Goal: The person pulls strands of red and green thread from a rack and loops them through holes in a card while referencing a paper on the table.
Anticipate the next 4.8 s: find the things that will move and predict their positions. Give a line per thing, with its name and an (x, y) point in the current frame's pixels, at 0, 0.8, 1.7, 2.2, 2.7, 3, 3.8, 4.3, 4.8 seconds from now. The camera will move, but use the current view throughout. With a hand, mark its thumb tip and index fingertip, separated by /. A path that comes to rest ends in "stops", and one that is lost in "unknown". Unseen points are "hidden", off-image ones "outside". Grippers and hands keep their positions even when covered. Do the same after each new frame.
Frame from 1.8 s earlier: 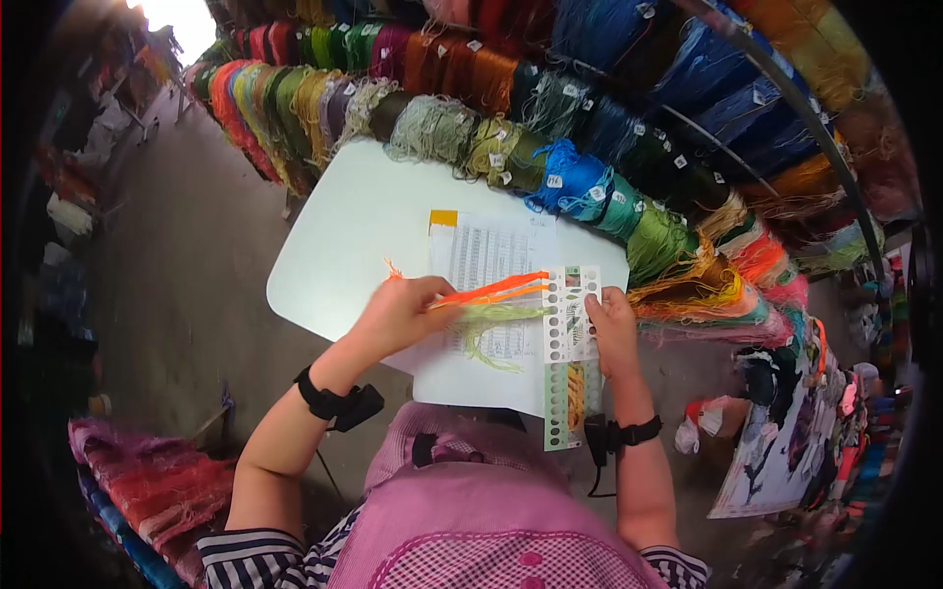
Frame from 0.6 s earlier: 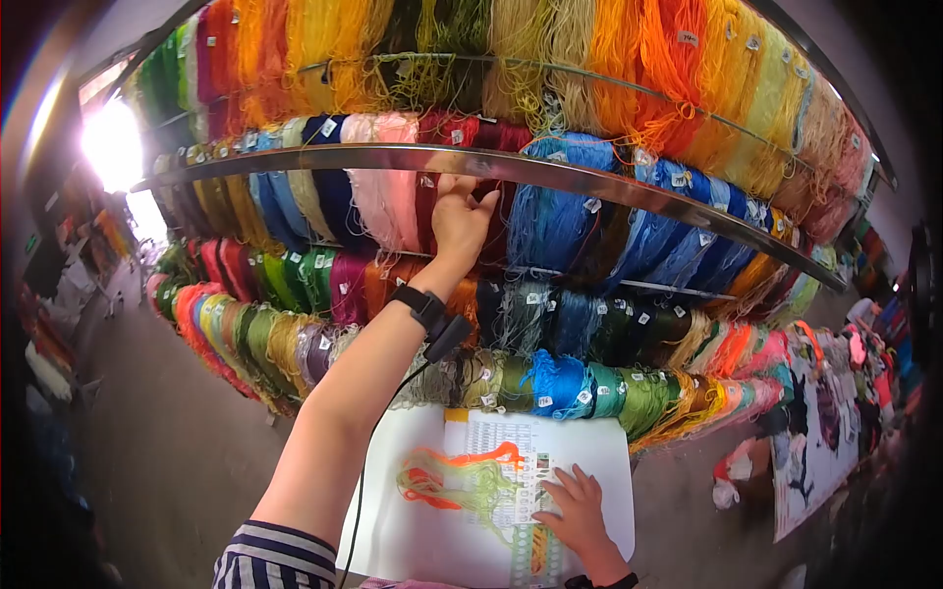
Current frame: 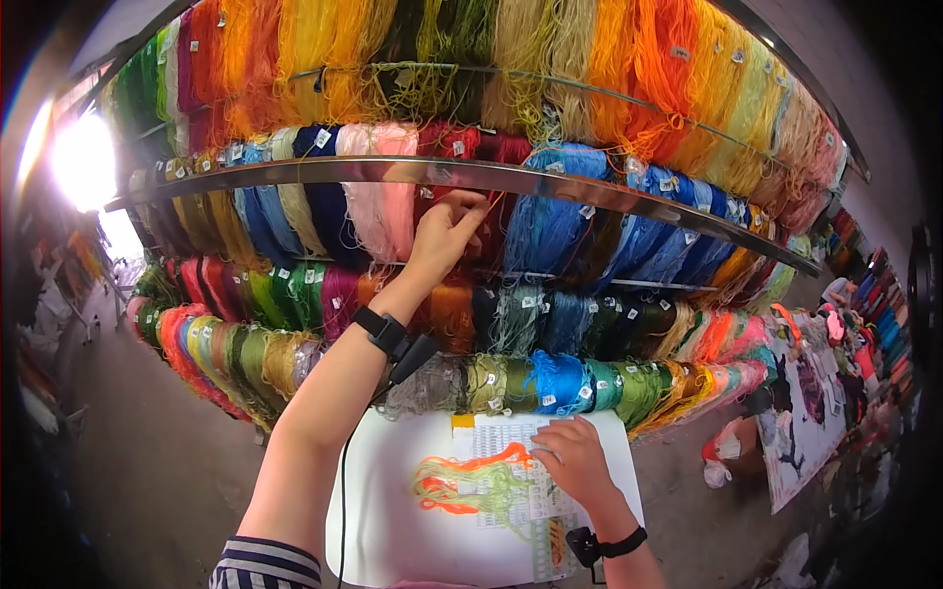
dark red thread strand: (486, 209) (541, 261) (521, 269) (547, 256) (541, 260) (547, 261) (575, 314) (563, 317) (620, 392)
left hand: (486, 208)/(484, 216) (505, 229)/(492, 227) (513, 334)/(508, 330) (511, 236)/(509, 230) (506, 212)/(497, 208) (504, 253)/(499, 256) (511, 230)/(502, 230) (521, 158)/(537, 135) (519, 162)/(537, 138)
right hand: (537, 454)/(537, 442) (549, 261)/(534, 261) (532, 258)/(517, 263) (551, 259)/(536, 264) (543, 264)/(528, 268) (548, 264)/(535, 264) (580, 320)/(573, 327) (572, 344)/(565, 345) (682, 502)/(680, 505)

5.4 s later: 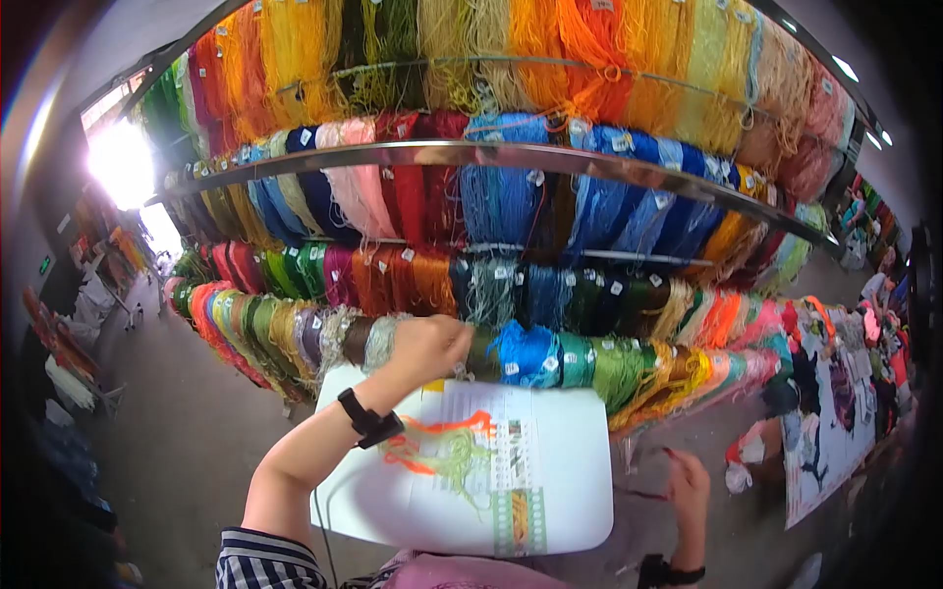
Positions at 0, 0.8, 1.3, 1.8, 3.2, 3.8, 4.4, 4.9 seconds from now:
dark red thread strand: (660, 479) (493, 498) (487, 510) (487, 505) (493, 495) (496, 496) (523, 505) (671, 510)
left hand: (462, 349)/(463, 335) (479, 507)/(505, 504) (469, 496)/(493, 507) (471, 503)/(492, 502) (465, 491)/(489, 491) (467, 487)/(490, 489) (457, 455)/(480, 456) (484, 469)/(495, 464)
right hand: (675, 464)/(671, 457) (495, 517)/(492, 512) (485, 526)/(485, 513) (495, 520)/(489, 512) (487, 509)/(485, 494) (482, 511)/(482, 500) (555, 513)/(546, 519) (744, 463)/(743, 461)

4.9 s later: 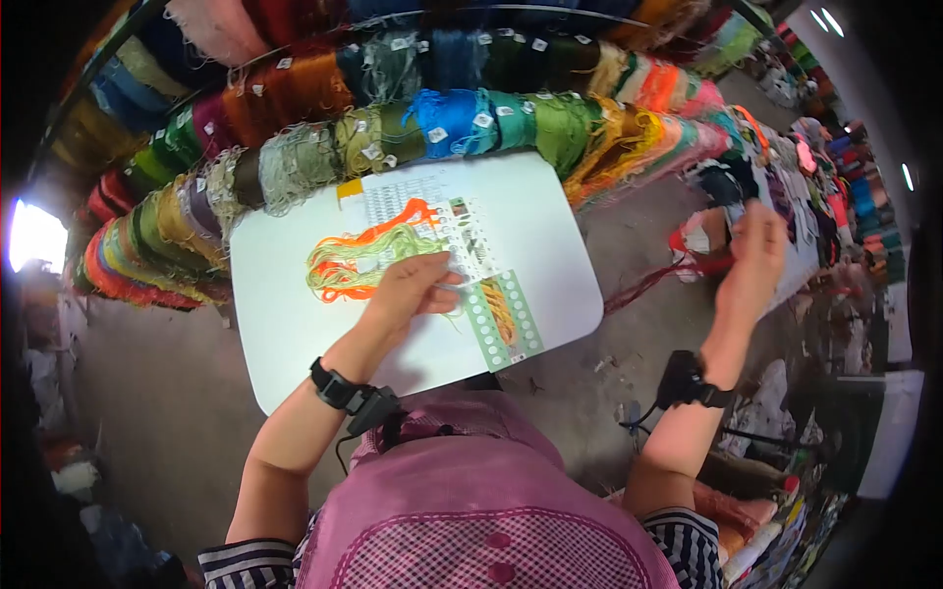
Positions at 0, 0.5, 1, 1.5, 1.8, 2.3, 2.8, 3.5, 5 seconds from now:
white and green thread card with holes: (485, 280) (489, 279) (494, 299) (483, 307) (486, 308) (483, 316) (484, 310) (463, 317) (433, 318)
dark red thread strand: (681, 269) (552, 265) (518, 282) (502, 293) (495, 289) (483, 292) (475, 286) (446, 294) (341, 267)
left hand: (442, 263)/(451, 256) (456, 266)/(455, 259) (465, 275)/(469, 273) (451, 280)/(452, 282) (438, 270)/(446, 272) (457, 305)/(477, 287) (443, 276)/(449, 285) (402, 291)/(412, 299) (261, 290)/(241, 248)
right hand: (751, 210)/(748, 210) (479, 244)/(476, 243) (475, 288)/(481, 272) (469, 289)/(472, 271) (472, 287)/(473, 273) (465, 290)/(476, 260) (461, 286)/(475, 267) (446, 290)/(455, 264) (440, 267)/(432, 260)

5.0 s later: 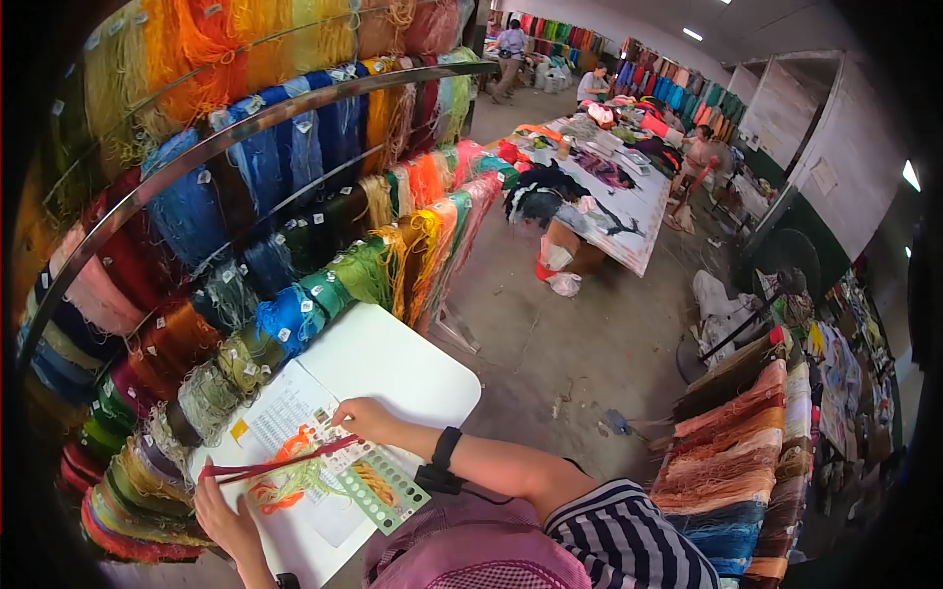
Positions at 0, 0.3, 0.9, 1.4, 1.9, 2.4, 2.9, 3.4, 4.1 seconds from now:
white and green thread card with holes: (361, 462) (355, 469) (339, 478) (334, 479) (342, 464) (330, 456) (315, 470) (249, 500) (107, 548)
dark red thread strand: (280, 462) (261, 506) (279, 501) (270, 514) (302, 497) (249, 508) stops
bunch of orange and pale green threads: (290, 474) (290, 474) (290, 474) (290, 474) (285, 473) (277, 456) stops
left hand: (232, 499)/(202, 470) (172, 535)/(182, 521) (235, 529)/(234, 522) (307, 485)/(297, 464) (291, 495)/(284, 476) (287, 460)/(263, 432) (281, 462)/(260, 428) (151, 557)/(146, 546) unknown
right hand: (342, 424)/(334, 423) (343, 423)/(335, 423) (349, 441)/(339, 424) (351, 443)/(338, 428) (353, 436)/(339, 423) (351, 441)/(337, 419) (343, 466)/(325, 433) (265, 488)/(257, 461) unknown

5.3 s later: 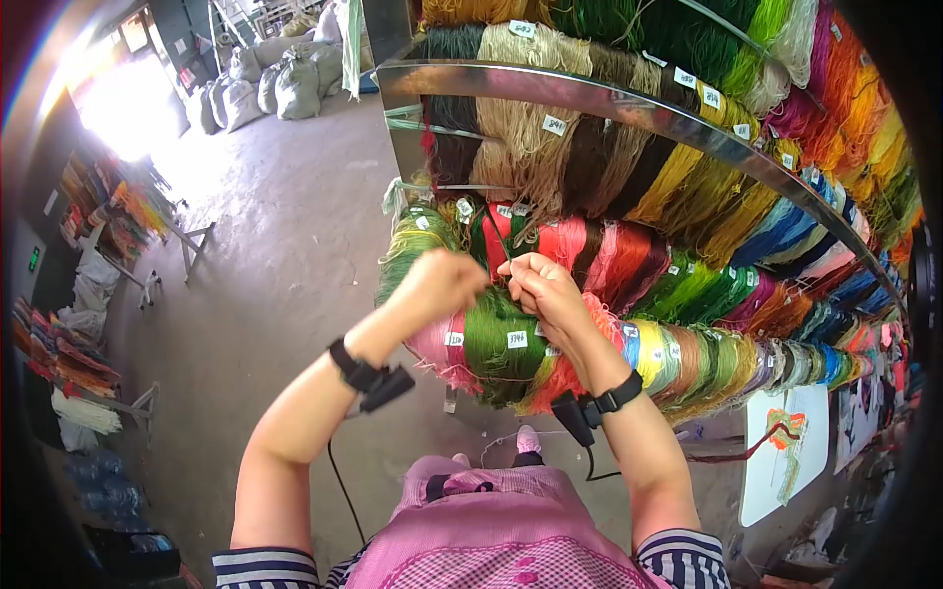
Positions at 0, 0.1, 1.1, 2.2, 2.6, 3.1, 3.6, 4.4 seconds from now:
dark green thread strand: (504, 253) (501, 271) hidden hidden (564, 352) (689, 421) (714, 447) (552, 350)
left hand: (486, 287)/(482, 294) (476, 253)/(471, 263) (499, 334)/(495, 334) (475, 260)/(474, 267) (529, 361)/(527, 364) (488, 237)/(471, 245) (470, 240)/(462, 245) (555, 424)/(555, 421)
right hand: (515, 267)/(504, 272) (514, 280)/(507, 288) (596, 337)/(573, 332) (714, 360)/(705, 358) (568, 327)/(558, 332) (803, 441)/(799, 446) (766, 409)/(759, 412) (558, 338)/(541, 344)

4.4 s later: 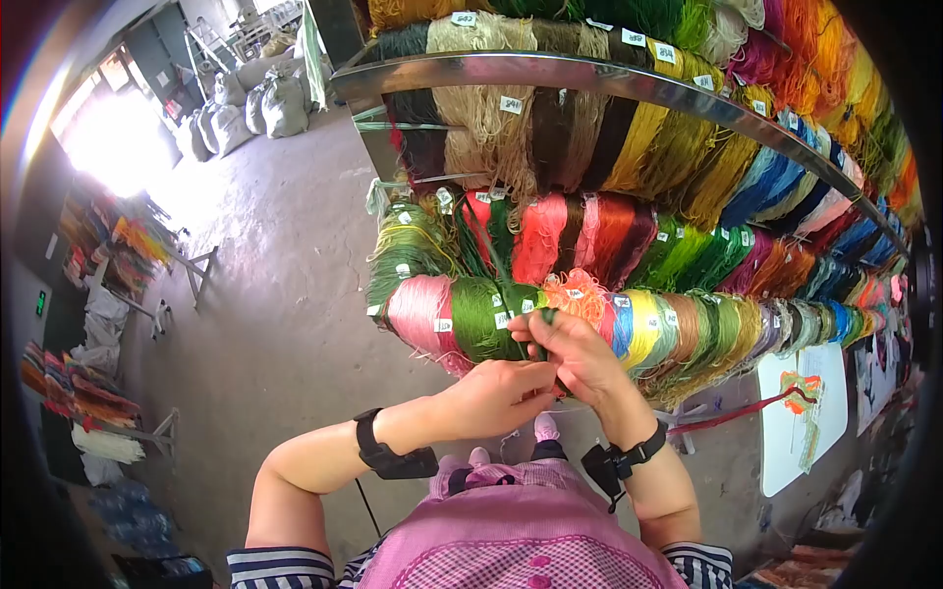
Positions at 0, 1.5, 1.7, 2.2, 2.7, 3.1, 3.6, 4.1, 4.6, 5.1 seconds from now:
dark green thread strand: (533, 324) (559, 331) (539, 337) (550, 331) (655, 445) (653, 453) (669, 440) (627, 473) (731, 487) (702, 558)
left hand: (544, 399)/(544, 395) (519, 287)/(532, 305) (520, 348)/(523, 355) (460, 251)/(477, 238) (478, 245)/(487, 242) (478, 241)/(480, 243) (511, 257)/(522, 265) (610, 517)/(613, 511) (569, 441)/(567, 434) (458, 253)/(487, 246)
right hand: (539, 311)/(524, 319) (568, 336)/(554, 350) (550, 337)/(535, 345) (560, 340)/(545, 353) (679, 462)/(669, 474) (679, 476)/(665, 481) (694, 463)/(683, 472) (650, 464)/(638, 466) (797, 513)/(789, 518) outside

